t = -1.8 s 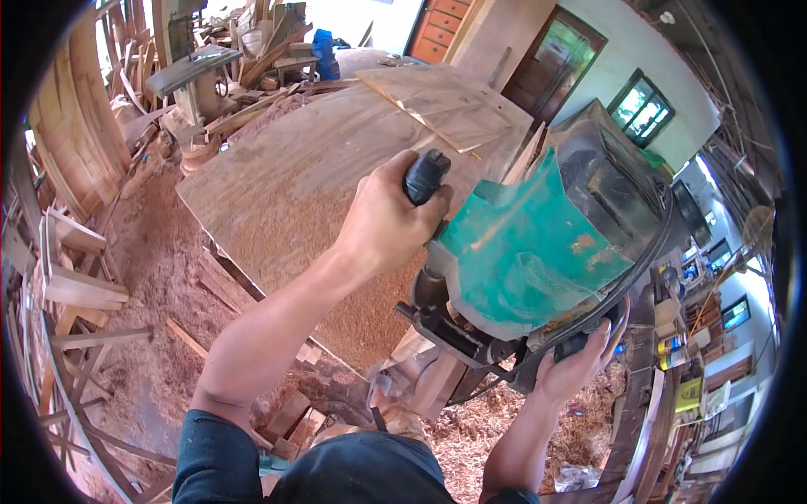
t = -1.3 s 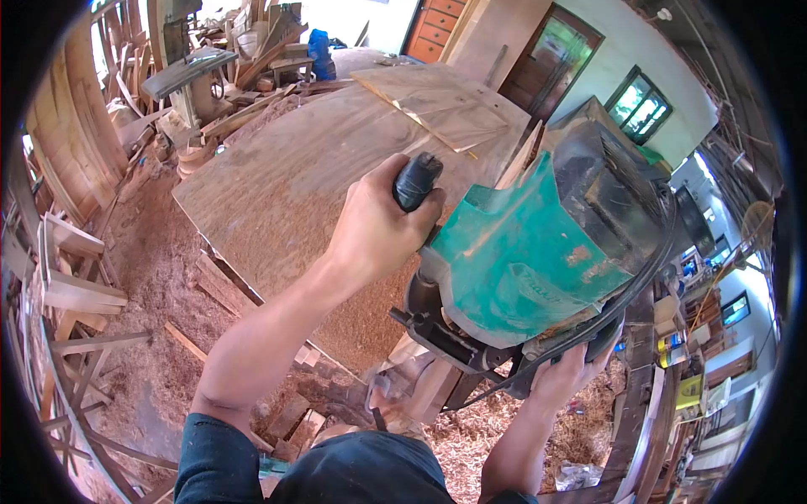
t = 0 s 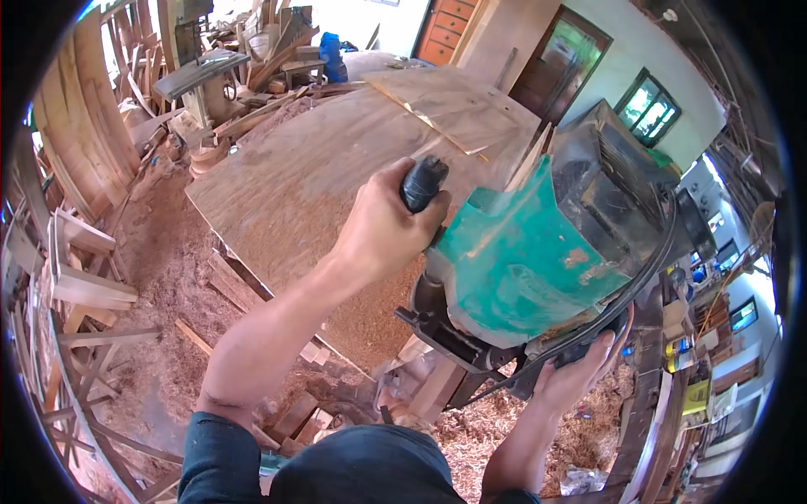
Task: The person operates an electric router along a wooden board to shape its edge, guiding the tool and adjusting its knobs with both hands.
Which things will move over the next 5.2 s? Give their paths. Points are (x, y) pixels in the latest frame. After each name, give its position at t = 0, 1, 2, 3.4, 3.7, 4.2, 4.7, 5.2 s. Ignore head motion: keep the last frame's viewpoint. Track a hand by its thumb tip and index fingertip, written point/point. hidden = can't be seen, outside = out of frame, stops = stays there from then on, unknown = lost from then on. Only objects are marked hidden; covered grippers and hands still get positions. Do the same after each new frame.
green electric plunge router: (540, 260) (542, 233) (537, 222) (533, 201) (538, 197) (542, 188) (543, 179) (547, 171)
left hand: (443, 198)/(429, 190) (455, 182)/(442, 173) (466, 171)/(454, 161) (477, 269)/(470, 257) (482, 261)/(476, 252) (492, 246)/(486, 239) (495, 233)/(490, 231) (506, 221)/(494, 220)
right hand: (617, 330)/(627, 303) (584, 312)/(630, 280) (591, 279)/(603, 266) (581, 262)/(592, 258) (585, 255)/(595, 251) (588, 240)/(595, 236) (590, 227)/(596, 227) (590, 216)/(596, 214)

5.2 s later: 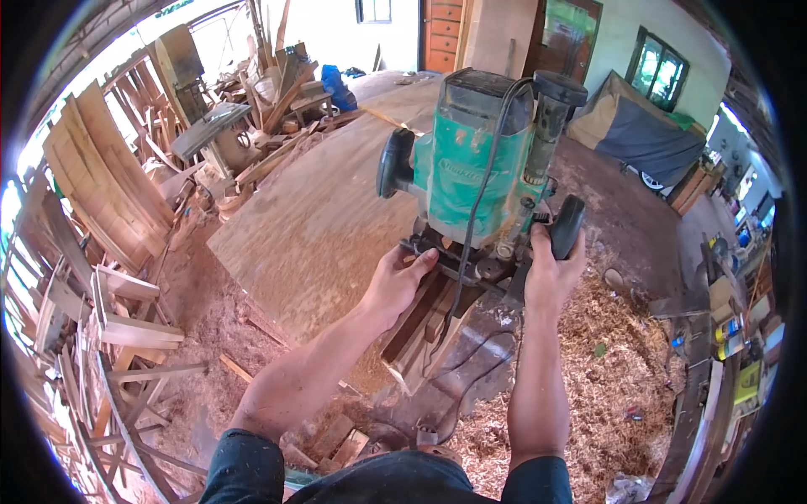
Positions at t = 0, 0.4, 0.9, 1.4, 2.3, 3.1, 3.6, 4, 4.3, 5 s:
green electric plunge router: (477, 180) (483, 167) (490, 154) (500, 139) (509, 125) (517, 115) (520, 108) (526, 101) (530, 98) (533, 93)
left hand: (436, 249)/(434, 247) (446, 235)/(444, 236) (457, 218)/(455, 222) (467, 197)/(465, 205) (480, 178)/(482, 186) (493, 162)/(494, 169) (498, 153)/(499, 161) (506, 143)/(506, 152) (509, 137)/(509, 146) (512, 131)/(510, 138)
right hand: (540, 224)/(554, 217) (544, 210)/(557, 201) (549, 193)/(562, 184) (555, 173)/(565, 170) (557, 159)/(565, 154) (560, 144)/(567, 145) (564, 135)/(569, 135) (567, 125)/(572, 125) (568, 120)/(570, 120) (570, 111)/(573, 115)

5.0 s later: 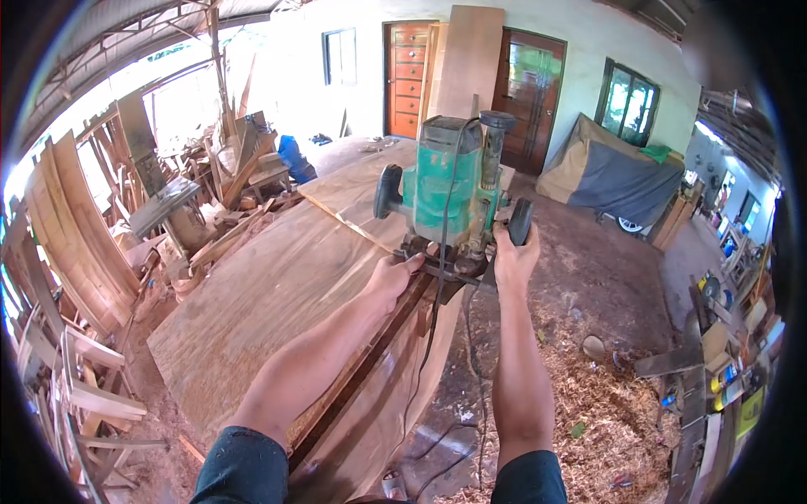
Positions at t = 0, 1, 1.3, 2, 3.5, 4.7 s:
green electric plunge router: (446, 195) (463, 184) (465, 177) (471, 172) (479, 164) (480, 161)
left hand: (419, 255)/(420, 262) (437, 233)/(436, 244) (443, 225)/(442, 236) (449, 217)/(445, 230) (457, 206)/(455, 218) (429, 182)/(422, 189)
right hand: (500, 222)/(507, 224) (507, 202)/(515, 201) (510, 199)/(517, 198) (512, 192)/(519, 193) (517, 182)/(523, 180) (518, 179)/(525, 178)

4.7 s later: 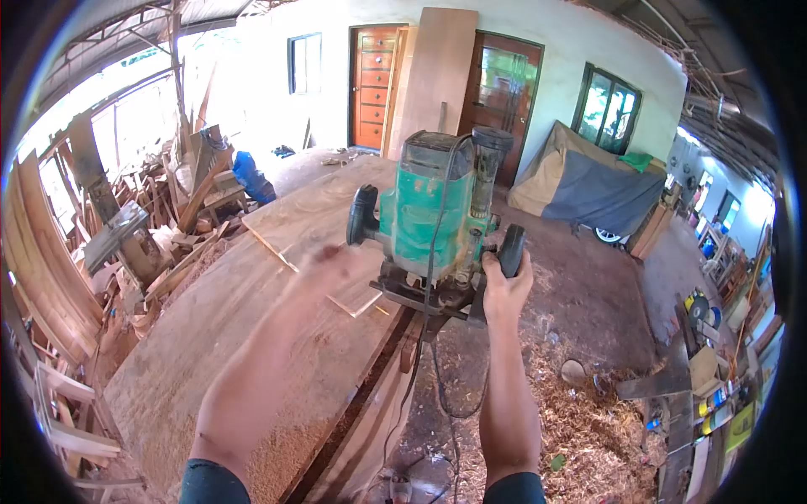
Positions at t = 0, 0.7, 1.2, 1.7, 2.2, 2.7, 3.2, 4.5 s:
left hand: (359, 254)/(352, 260) (376, 199)/(375, 206) stops
right hand: (491, 252)/(502, 247) (490, 250)/(499, 240) (507, 243)/(505, 227) (518, 225)/(519, 215) (491, 143)/(487, 129) (479, 137)/(493, 133) (479, 139)/(499, 135) (482, 133)/(510, 144)

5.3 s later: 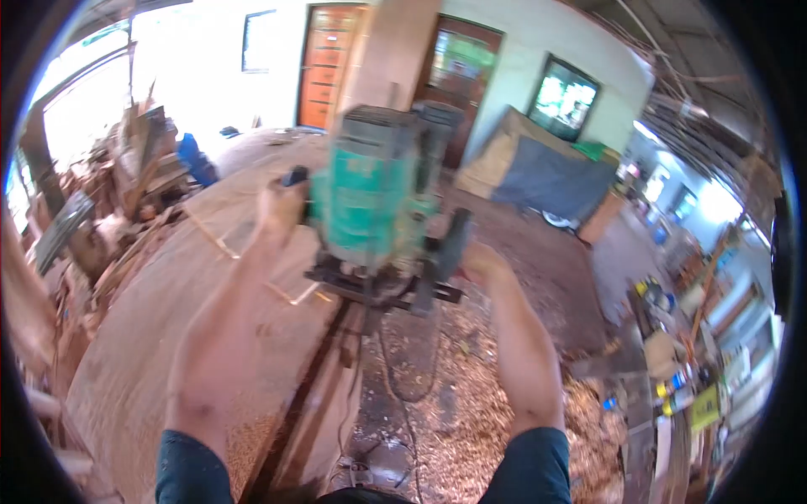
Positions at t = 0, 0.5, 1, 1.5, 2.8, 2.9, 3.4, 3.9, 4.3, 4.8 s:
green electric plunge router: (371, 204) (355, 203) (371, 206) (407, 215) hidden hidden hidden hidden hidden hidden
right hand: (435, 251)/(431, 250) (427, 249)/(425, 247) (425, 245)/(434, 243) (490, 279)/(515, 263) unknown

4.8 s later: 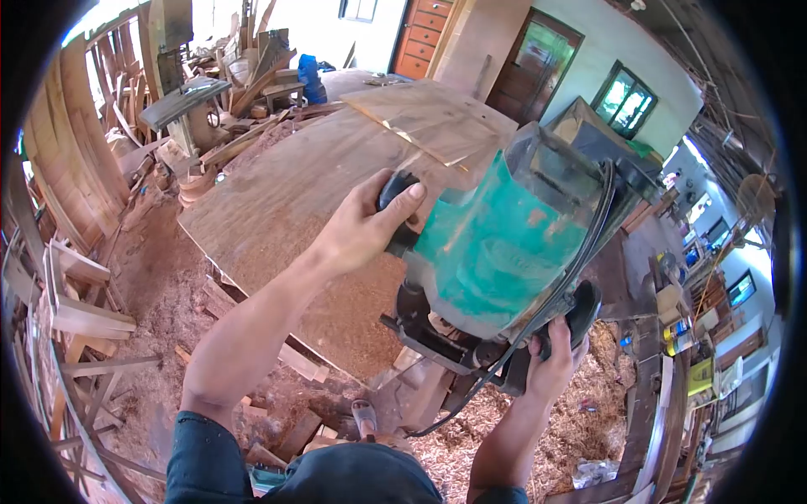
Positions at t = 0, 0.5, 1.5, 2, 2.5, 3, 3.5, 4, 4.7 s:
green electric plunge router: (504, 252) (502, 255) (505, 260) (497, 269) (498, 269) (500, 267) (498, 266) (498, 265) (494, 261)
left hand: (425, 188)/(413, 203) (425, 186)/(411, 207) (425, 190)/(411, 206) (422, 197)/(408, 215) (414, 204)/(401, 218) (415, 202)/(403, 215) (416, 203)/(403, 212) (418, 200)/(405, 210) (419, 193)/(408, 213)
right hand: (558, 315)/(566, 306) (581, 311)/(568, 295) (575, 311)/(566, 288) (569, 317)/(572, 296) (577, 328)/(575, 308) (575, 330)/(581, 317) (560, 331)/(573, 311) (571, 327)/(582, 311) (577, 323)/(575, 306)

